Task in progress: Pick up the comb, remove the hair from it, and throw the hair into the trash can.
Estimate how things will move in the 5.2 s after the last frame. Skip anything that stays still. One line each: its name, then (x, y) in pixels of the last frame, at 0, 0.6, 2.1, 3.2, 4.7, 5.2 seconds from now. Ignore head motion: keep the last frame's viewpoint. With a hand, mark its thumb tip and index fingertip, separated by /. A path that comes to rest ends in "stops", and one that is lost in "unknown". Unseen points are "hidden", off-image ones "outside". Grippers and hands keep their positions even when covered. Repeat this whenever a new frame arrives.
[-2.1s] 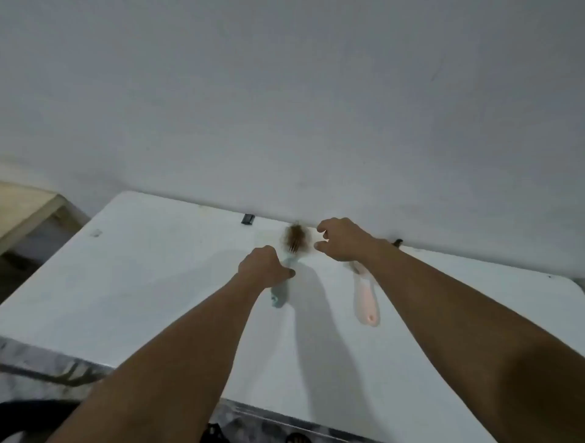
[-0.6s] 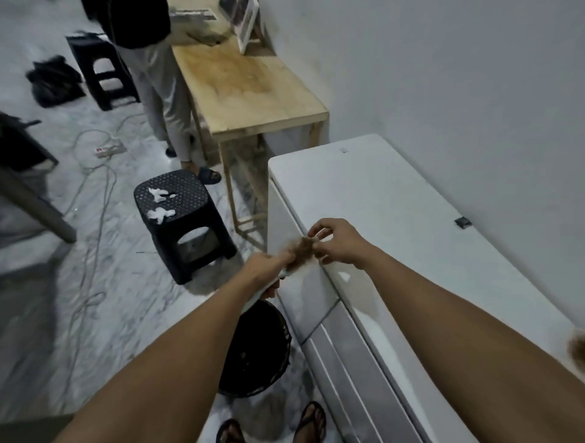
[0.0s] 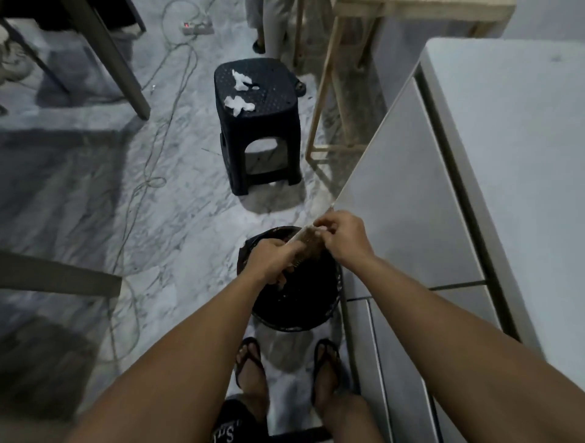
mint green hairbrush: (288, 248) (281, 294) (265, 292) (259, 290) stops
clump of brown hair: (310, 245) (295, 289) (291, 281) (292, 276) stops
left hand: (305, 244)/(296, 257) (290, 291)/(285, 305) (294, 280)/(276, 287) (283, 277)/(270, 281) (277, 271)/(266, 278) (280, 271)/(269, 279)
right hand: (317, 232)/(315, 225) (297, 280)/(296, 274) (290, 275)/(292, 272) (294, 269)/(291, 260) (300, 277)/(299, 285) (311, 278)/(304, 273)

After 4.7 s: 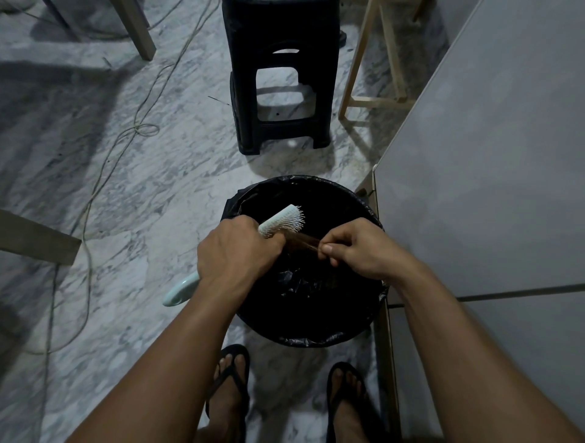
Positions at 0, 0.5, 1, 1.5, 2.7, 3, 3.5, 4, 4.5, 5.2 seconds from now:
mint green hairbrush: (238, 251) (245, 252) (253, 253) (237, 240) (268, 245) (273, 244) (266, 237) (275, 241) (260, 234) (282, 242)
clump of brown hair: (301, 240) (306, 239) (308, 241) (306, 233) (305, 226) (304, 218) (301, 227) (304, 216) (306, 219) (309, 218)
left hand: (281, 229)/(259, 240) (286, 229)/(263, 243) (296, 231)/(273, 243) (279, 213)/(260, 228) (293, 237)/(285, 246) (300, 231)/(296, 235) (283, 212)/(283, 230) (299, 231)/(296, 236) (278, 212)/(279, 222) (293, 231)/(298, 233)
right hand: (321, 245)/(319, 258) (341, 254)/(329, 243) (313, 246)/(312, 240) (327, 246)/(331, 256) (329, 245)/(321, 239) (309, 224)/(308, 204) (313, 242)/(309, 242) (305, 224)/(312, 211) (321, 221)/(320, 221) (325, 220)/(320, 203)

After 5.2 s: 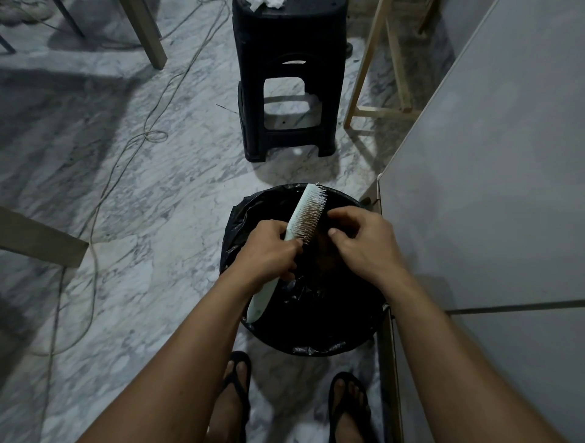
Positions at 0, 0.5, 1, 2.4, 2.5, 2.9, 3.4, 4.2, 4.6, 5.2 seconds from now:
mint green hairbrush: (287, 249) (290, 255) (286, 249) (258, 211) (254, 208) (273, 216) (256, 208) (282, 237) (280, 236) (272, 235)
clump of brown hair: (314, 227) (316, 242) (320, 220) (322, 289) (327, 294) (321, 281) stops
left hand: (298, 239)/(303, 241) (304, 248)/(312, 256) (305, 244)/(309, 250) (280, 183)/(276, 207) (276, 179)/(269, 207) (299, 188)/(290, 216) (280, 179)/(273, 206) (299, 194)/(299, 227) (303, 205)/(295, 236) (285, 204)/(285, 231)
right hand: (330, 229)/(325, 211) (315, 228)/(311, 222) (327, 214)/(326, 211) (336, 266)/(334, 276) (342, 276)/(344, 283) (317, 256)/(312, 213) (348, 267)/(342, 272) (320, 243)/(317, 240) (325, 234)/(323, 212) (352, 235)/(348, 231)

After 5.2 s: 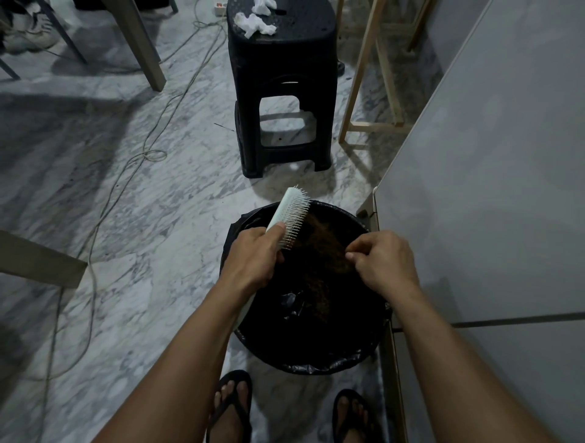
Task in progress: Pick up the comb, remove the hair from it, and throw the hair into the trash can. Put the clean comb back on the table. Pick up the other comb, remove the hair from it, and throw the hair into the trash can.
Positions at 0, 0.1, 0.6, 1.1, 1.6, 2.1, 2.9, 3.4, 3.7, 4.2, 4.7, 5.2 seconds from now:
mint green hairbrush: (269, 253) (272, 254) (277, 250) (285, 250) (277, 246) (303, 283) (335, 89) hidden hidden hidden hidden hidden
left hand: (281, 222)/(282, 248) (286, 223)/(284, 251) (294, 219)/(292, 249) (289, 229)/(291, 253) (275, 226)/(286, 242) (304, 258)/(316, 272) (313, 43)/outside unknown
right hand: (348, 250)/(344, 247) (353, 253)/(344, 238) (341, 246)/(340, 249) (300, 253)/(314, 237) (324, 270)/(322, 260) (337, 240)/(342, 215) outside unknown

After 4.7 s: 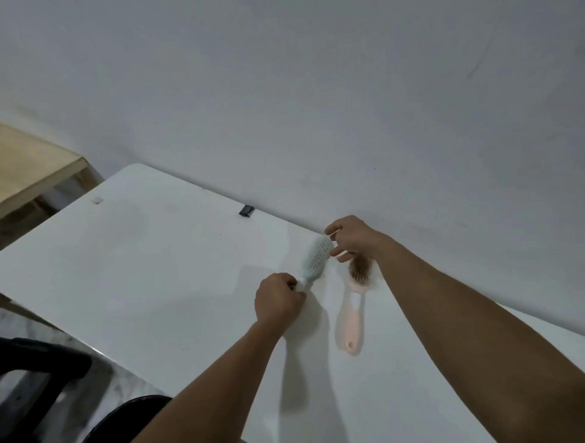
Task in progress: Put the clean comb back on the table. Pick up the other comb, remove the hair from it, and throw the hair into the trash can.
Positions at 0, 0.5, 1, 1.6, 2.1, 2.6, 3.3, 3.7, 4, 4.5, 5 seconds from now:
pink hairbrush: (356, 301) (356, 301) (346, 308) (190, 358) outside outside outside outside outside outside outside
clump of brown hair: (359, 269) (359, 269) (355, 275) (209, 314) (48, 439) outside outside outside outside outside outside
left hand: (301, 294)/(300, 291) (368, 295)/(346, 283) (349, 324)/(347, 309) (203, 324)/(206, 349) outside outside outside outside outside outside outside
right hand: (343, 239)/(327, 234) (370, 256)/(361, 245) (367, 271)/(363, 259) (216, 291)/(222, 288) (78, 388)/(59, 397) outside outside outside (132, 442)/outside outside outside

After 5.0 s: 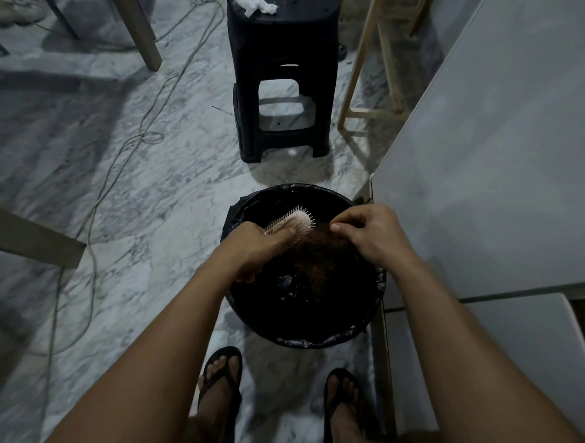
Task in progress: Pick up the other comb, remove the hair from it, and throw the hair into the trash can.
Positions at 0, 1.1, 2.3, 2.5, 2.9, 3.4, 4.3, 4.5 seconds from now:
pink hairbrush: (265, 242) (249, 225) (230, 189) (229, 185) (259, 212) (263, 210) (280, 218) (281, 215)
clump of brown hair: (315, 237) (313, 231) (309, 245) (316, 254) (315, 225) (306, 218) (310, 207) (307, 211)
left hand: (298, 228)/(267, 256) (283, 215)/(253, 236) (253, 161)/(240, 199) (258, 156)/(242, 201) (292, 193)/(271, 221) (295, 187)/(271, 221) (292, 218)/(289, 233) (287, 209)/(288, 230)
right hand: (330, 225)/(328, 226) (340, 226)/(338, 229) (326, 253)/(335, 268) (334, 259)/(337, 274) (347, 234)/(327, 209) (320, 225)/(321, 242) (302, 235)/(307, 193) (306, 231)/(297, 219)

